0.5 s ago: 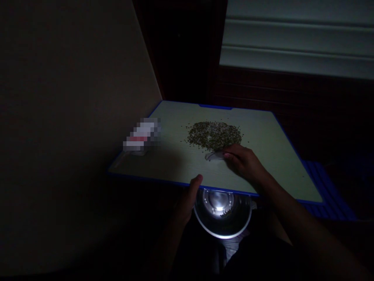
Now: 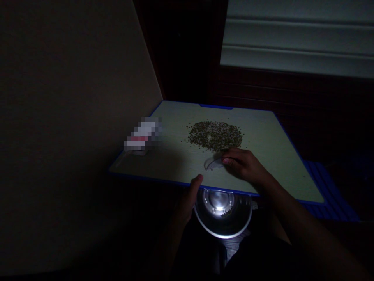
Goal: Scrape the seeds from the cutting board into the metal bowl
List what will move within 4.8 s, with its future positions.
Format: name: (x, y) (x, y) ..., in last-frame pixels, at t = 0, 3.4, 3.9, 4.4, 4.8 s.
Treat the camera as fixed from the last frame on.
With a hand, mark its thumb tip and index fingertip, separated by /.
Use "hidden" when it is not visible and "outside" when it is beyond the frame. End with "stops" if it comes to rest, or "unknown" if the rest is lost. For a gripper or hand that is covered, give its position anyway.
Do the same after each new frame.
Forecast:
clear plastic semicircular scraper: (216, 162) (218, 151) (219, 156) (220, 159) (220, 166)
right hand: (224, 161)/(220, 163) (228, 153)/(227, 155) (228, 155)/(226, 155) (230, 158)/(227, 160) (229, 165)/(231, 170)

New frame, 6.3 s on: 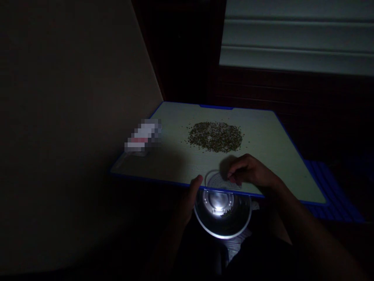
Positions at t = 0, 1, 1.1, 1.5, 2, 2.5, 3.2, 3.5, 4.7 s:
clear plastic semicircular scraper: (220, 180) (212, 151) (212, 150) (212, 154) (213, 156) (215, 159) (217, 162) (217, 164) (218, 174)
right hand: (230, 181)/(230, 181) (220, 154)/(214, 151) (219, 154)/(214, 152) (221, 153)/(216, 153) (222, 154)/(219, 155) (225, 157)/(221, 157) (225, 160)/(224, 163) (225, 162)/(225, 165) (227, 176)/(224, 174)

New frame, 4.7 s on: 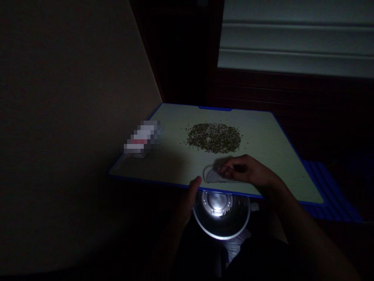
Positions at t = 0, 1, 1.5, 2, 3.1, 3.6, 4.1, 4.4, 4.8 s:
clear plastic semicircular scraper: (217, 175) (219, 180) (229, 162) (245, 171) (247, 186) (237, 178) (241, 154) (240, 146) (238, 142)
right hand: (226, 177)/(223, 175) (226, 182)/(224, 178) (244, 160)/(240, 156) (258, 174)/(253, 169) (258, 185)/(253, 181) (250, 183)/(245, 177) (251, 156)/(249, 151) (249, 147)/(247, 144) (250, 145)/(247, 141)

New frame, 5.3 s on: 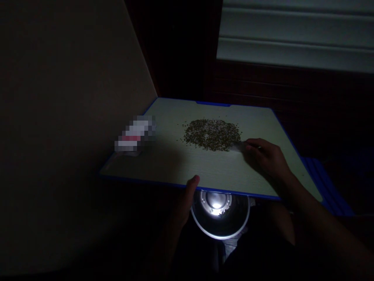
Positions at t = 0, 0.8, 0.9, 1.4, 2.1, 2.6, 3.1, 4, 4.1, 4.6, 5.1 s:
clear plastic semicircular scraper: (237, 147) (238, 151) (241, 151) (236, 160) (234, 182) (231, 166) (238, 152) (232, 163) (232, 169) (225, 178) (225, 183)
right hand: (248, 148)/(245, 144) (250, 153)/(247, 148) (251, 153)/(248, 148) (248, 161)/(244, 155) (243, 183)/(243, 181) (244, 169)/(243, 167) (249, 156)/(247, 152) (243, 165)/(240, 162) (242, 171)/(240, 169) (235, 180)/(231, 176) (236, 183)/(231, 179)

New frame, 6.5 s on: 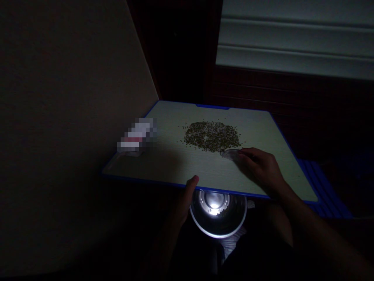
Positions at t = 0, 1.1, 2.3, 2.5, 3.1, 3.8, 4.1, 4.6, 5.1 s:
clear plastic semicircular scraper: (231, 154) (226, 165) (227, 182) (227, 182) (233, 154) (235, 151) (233, 153) (230, 158) (227, 165)
right hand: (242, 157)/(238, 153) (237, 168)/(231, 164) (235, 182)/(231, 179) (236, 183)/(232, 180) (245, 156)/(242, 153) (244, 153)/(241, 150) (243, 154)/(241, 152) (240, 159)/(237, 156) (237, 165)/(233, 164)

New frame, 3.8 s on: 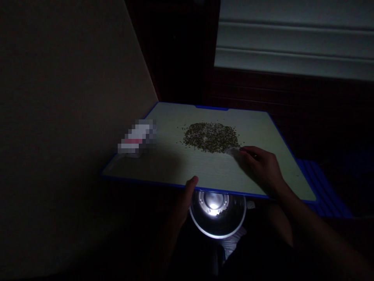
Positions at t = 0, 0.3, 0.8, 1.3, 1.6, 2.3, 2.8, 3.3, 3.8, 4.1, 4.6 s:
clear plastic semicircular scraper: (234, 151) (232, 153) (229, 159) (226, 166) (225, 170) (226, 179) (227, 183) (223, 168) (233, 150) stops
right hand: (243, 153)/(240, 150) (242, 155)/(240, 153) (239, 159)/(236, 157) (236, 165)/(232, 164) (235, 170)/(234, 171) (235, 179)/(235, 180) (236, 182)/(238, 186) (236, 168)/(238, 173) (246, 152)/(242, 148) (243, 155)/(237, 151) (243, 154)/(237, 152)

